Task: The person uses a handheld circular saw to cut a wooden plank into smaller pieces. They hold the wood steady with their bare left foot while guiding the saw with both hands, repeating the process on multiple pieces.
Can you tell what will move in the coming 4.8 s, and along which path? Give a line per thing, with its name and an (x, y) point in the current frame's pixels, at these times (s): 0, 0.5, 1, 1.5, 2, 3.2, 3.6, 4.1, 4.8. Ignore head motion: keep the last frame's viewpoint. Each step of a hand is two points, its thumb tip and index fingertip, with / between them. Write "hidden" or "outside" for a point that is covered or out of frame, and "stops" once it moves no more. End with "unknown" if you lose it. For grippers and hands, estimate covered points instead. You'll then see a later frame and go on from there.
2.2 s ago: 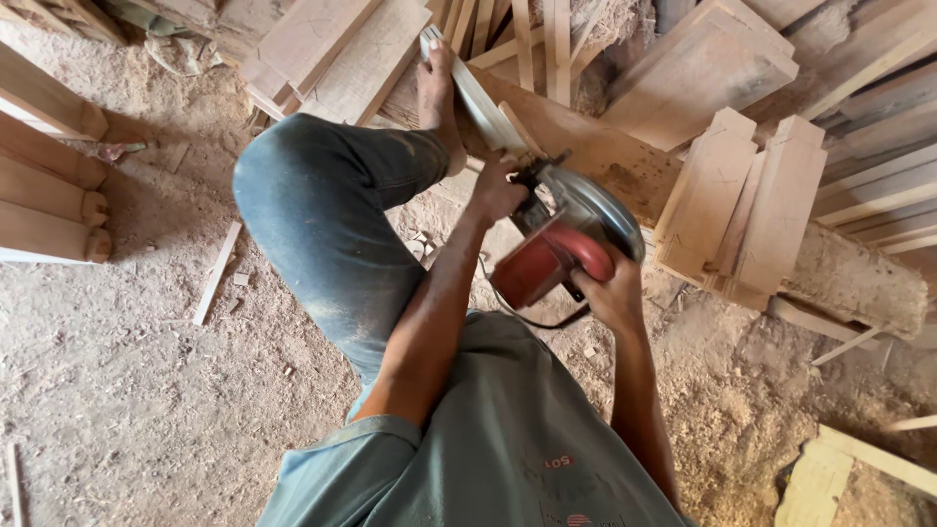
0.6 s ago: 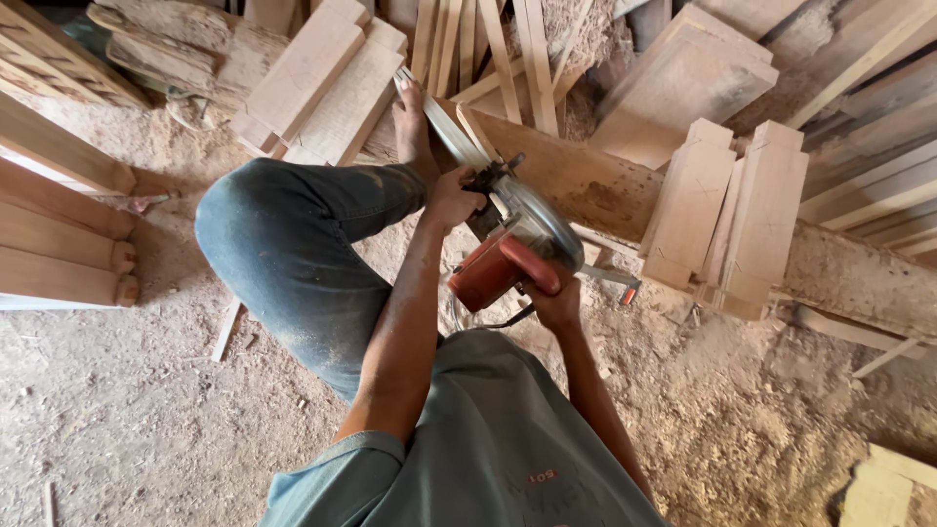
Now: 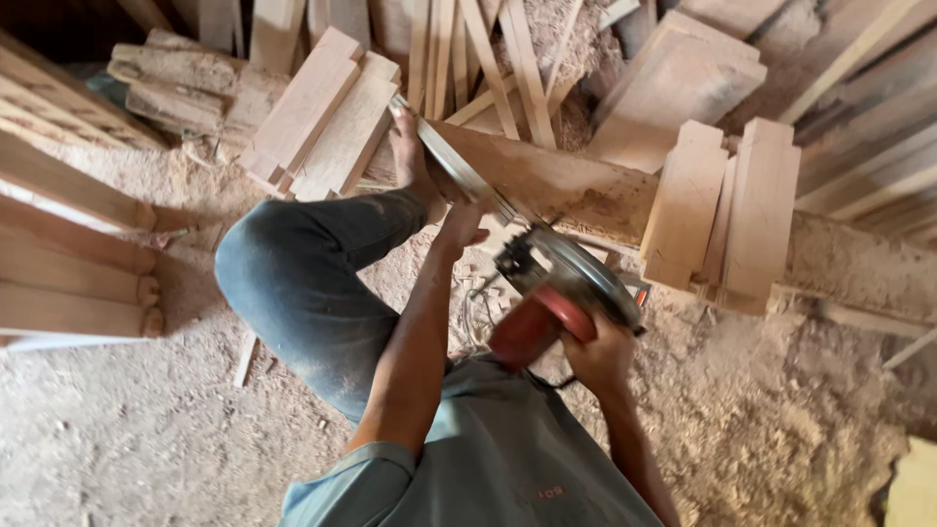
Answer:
red and silver circular saw: (564, 293) (609, 360) (614, 415) (540, 493) hidden (509, 490) (504, 487) (508, 472) (529, 456)
pale greenish notched plank: (448, 161) (468, 159) (561, 162) (608, 164) (647, 154) (629, 190) (659, 184) (663, 166) (531, 93)
left hand: (492, 201)/(473, 199) (498, 173)/(490, 178) (528, 163)/(551, 155) (585, 139)/(607, 145) (617, 134)/(636, 145) (614, 149)/(635, 165) (631, 157)/(651, 184) (633, 135)/(642, 183) (506, 61)/(534, 70)
right hand: (563, 324)/(576, 299) (583, 391)/(587, 371) (574, 436)/(591, 381) (514, 455)/(521, 444) (508, 450)/(515, 438) (481, 448)/(491, 439) (479, 452)/(489, 443) (481, 456)/(492, 448) (512, 446)/(523, 437)

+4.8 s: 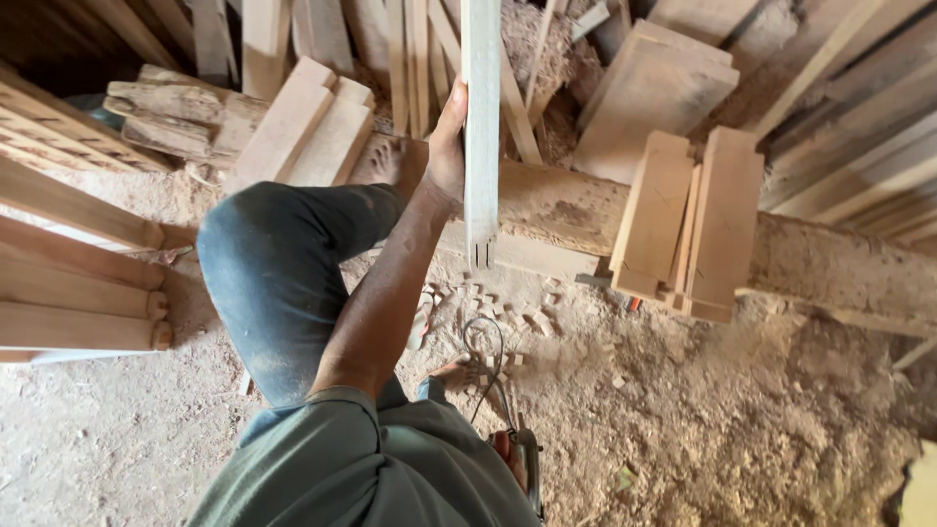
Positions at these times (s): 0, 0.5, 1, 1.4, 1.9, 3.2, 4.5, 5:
red and silver circular saw: (521, 461) (550, 445) (559, 426) (558, 405) (532, 296) (509, 272) (555, 316) (584, 369)
pale greenish notched plank: (482, 117) (456, 136) (436, 196) (444, 189) (442, 179) (442, 179) (441, 188) (451, 186)
left hand: (459, 86)/(491, 92) (435, 144)/(451, 147) (462, 191)/(433, 191) (463, 169)/(412, 171) (488, 247)/(476, 217) (474, 236)/(476, 217) (477, 212)/(443, 209) (437, 200)/(459, 205)
right hand: (504, 452)/(516, 442) (531, 443)/(544, 433) (552, 447)/(568, 426) (566, 454)/(574, 421) (538, 332)/(546, 296) (519, 311)/(524, 292) (542, 351)/(544, 316) (548, 410)/(548, 371)

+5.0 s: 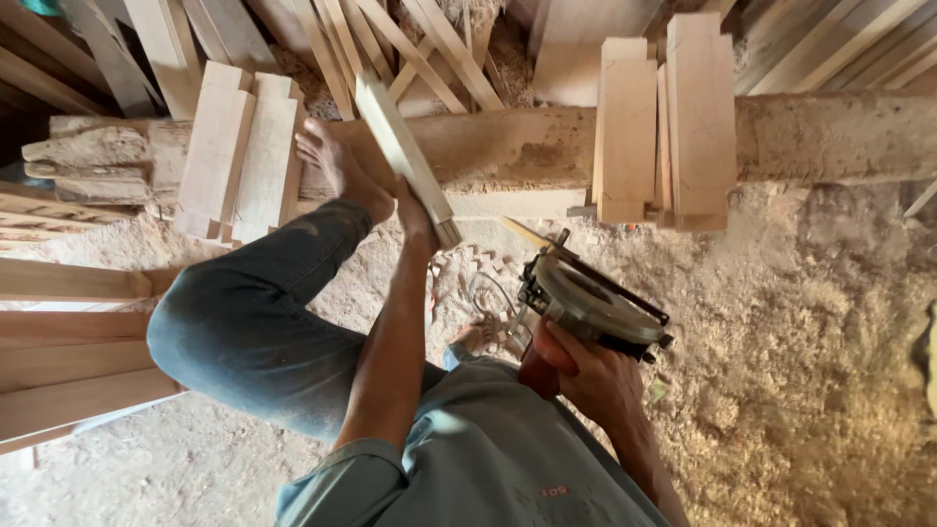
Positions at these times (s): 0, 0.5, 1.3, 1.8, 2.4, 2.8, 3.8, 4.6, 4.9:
red and silver circular saw: (586, 310) (609, 347) (612, 383) (615, 410) (605, 427) (604, 420) (612, 398) (602, 355) (556, 314)
pale greenish notched plank: (406, 158) (488, 116) (571, 128) (626, 95) (646, 109) (640, 122) stops
pinkish notched plank: (214, 149) (214, 149) (214, 149) (214, 149) (214, 149) (214, 149) (227, 67) (395, 158) (395, 159)
left hand: (397, 176)/(422, 173) (463, 131)/(509, 149) (534, 147)/(546, 156) (600, 135)/(568, 120) (624, 161)/(596, 146) (565, 137)/(546, 132) (244, 120)/(251, 120) (434, 164)/(447, 172) (426, 184)/(430, 183)
right hand: (559, 359)/(550, 322) (575, 391)/(568, 349) (571, 410)/(580, 370) (564, 429)/(586, 387) (562, 442)/(585, 404) (569, 433)/(593, 396) (585, 423)/(599, 377) (587, 388)/(586, 346) (558, 348)/(564, 318)

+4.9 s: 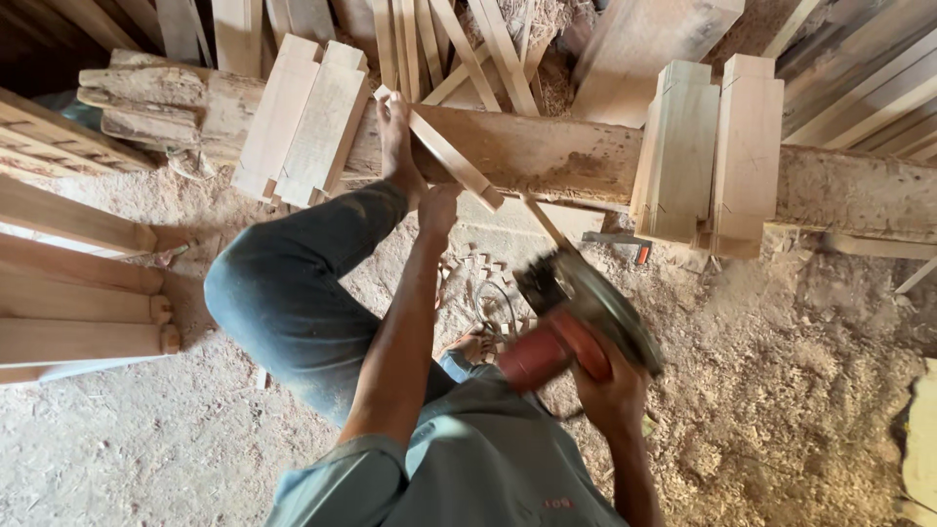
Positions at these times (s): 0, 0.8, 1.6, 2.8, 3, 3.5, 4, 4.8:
red and silver circular saw: (578, 322) (539, 233) (536, 228) (540, 233) (524, 227) (519, 233) (514, 224) (503, 234)
left hand: (465, 181)/(466, 182) (491, 201)/(485, 173) (488, 191)/(490, 172) (492, 198)/(487, 173) (478, 194)/(478, 171) (477, 199)/(474, 176) (474, 190)/(472, 169) (475, 207)/(461, 173)
right hand: (575, 355)/(587, 326) (544, 267)/(550, 243) (544, 257)/(546, 236) (546, 265)/(550, 246) (529, 255)/(534, 233) (527, 267)/(531, 255) (523, 264)/(527, 252) (507, 262)/(510, 252)

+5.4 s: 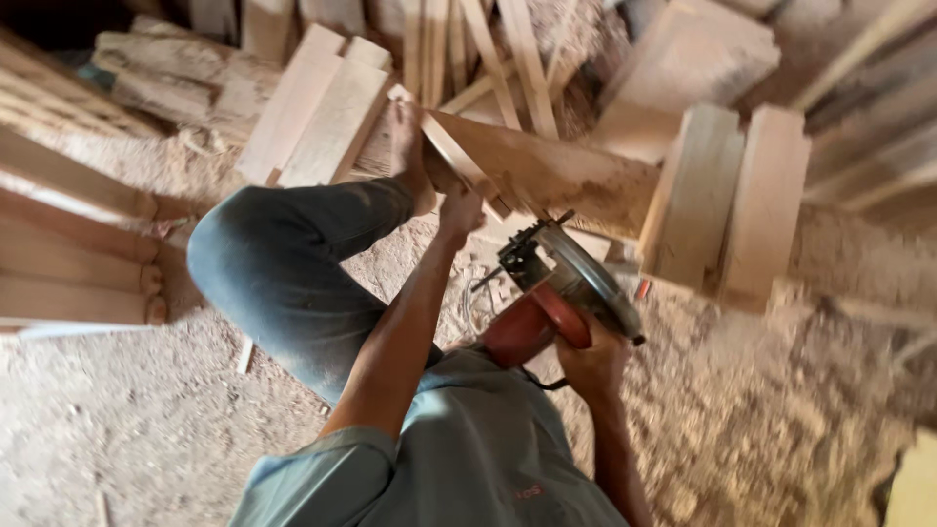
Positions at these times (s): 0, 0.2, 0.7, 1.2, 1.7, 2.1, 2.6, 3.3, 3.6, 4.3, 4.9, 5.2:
red and silver circular saw: (559, 290) (591, 325) (608, 343) (570, 307) (541, 264) (545, 257) (542, 240) (546, 248) (555, 262) (528, 246) (525, 252) (519, 250)
left hand: (487, 182)/(472, 186) (498, 179)/(475, 184) (476, 207)/(489, 201) (478, 208)/(476, 197) (491, 223)/(488, 194) (499, 217)/(497, 191) (502, 199)/(504, 184) (509, 207)/(503, 183) (514, 222)/(506, 196) (492, 203)/(492, 183) (488, 209)/(485, 192) (485, 209)/(476, 181)
right hand: (558, 325)/(569, 305) (571, 353)/(575, 337) (584, 378)/(590, 359) (572, 340)/(583, 324) (542, 295)/(548, 272) (548, 289)/(553, 264) (546, 273)/(550, 248) (553, 288)/(556, 261) (560, 298)/(571, 270) (534, 283)/(539, 263) (529, 288)/(537, 273) (525, 291)/(530, 276)

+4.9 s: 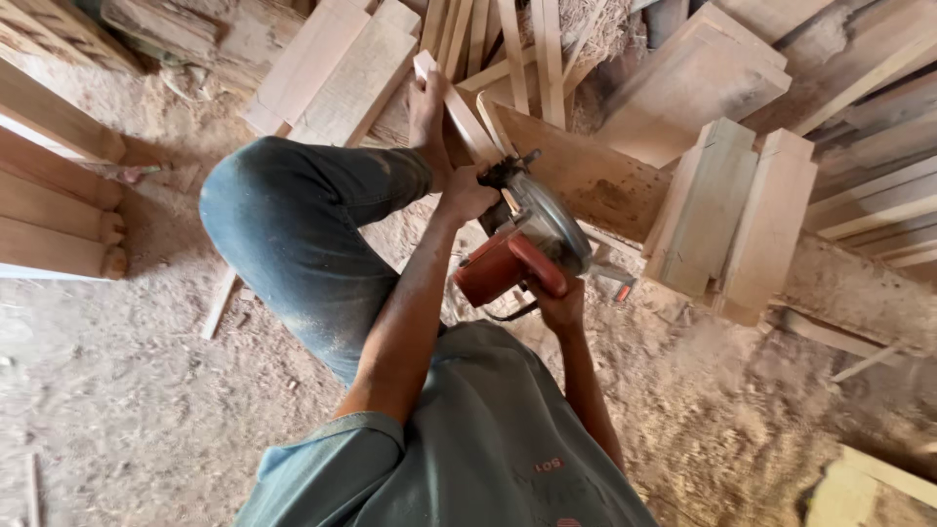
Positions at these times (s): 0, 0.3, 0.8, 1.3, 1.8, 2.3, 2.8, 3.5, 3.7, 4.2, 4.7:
red and silver circular saw: (527, 242) (521, 239) (517, 239) (582, 301) (588, 331) (595, 347) (583, 353) (590, 359) (584, 349) (584, 340) (540, 250)
pinkish notched plank: (464, 123) (464, 123) (464, 123) (467, 131) (505, 104) (564, 112) (612, 111) (663, 128) (513, 123) (459, 125) (459, 121)
left hand: (495, 194)/(492, 177) (491, 194)/(485, 164) (488, 200)/(479, 163) (506, 161)/(482, 159) (487, 146)/(509, 130) (528, 123)/(548, 138) (571, 116)/(617, 117) (658, 150)/(670, 107) (568, 173)/(563, 164) (488, 161)/(502, 147) (493, 202)/(489, 169)
right hand: (528, 277)/(537, 263) (524, 280)/(529, 266) (514, 274)/(519, 260) (563, 337)/(578, 316) (555, 364)/(557, 339) (558, 378)/(561, 349) (542, 383)/(549, 354) (553, 378)/(564, 354) (554, 376)/(563, 348) (568, 375)/(583, 355) (541, 281)/(554, 257)

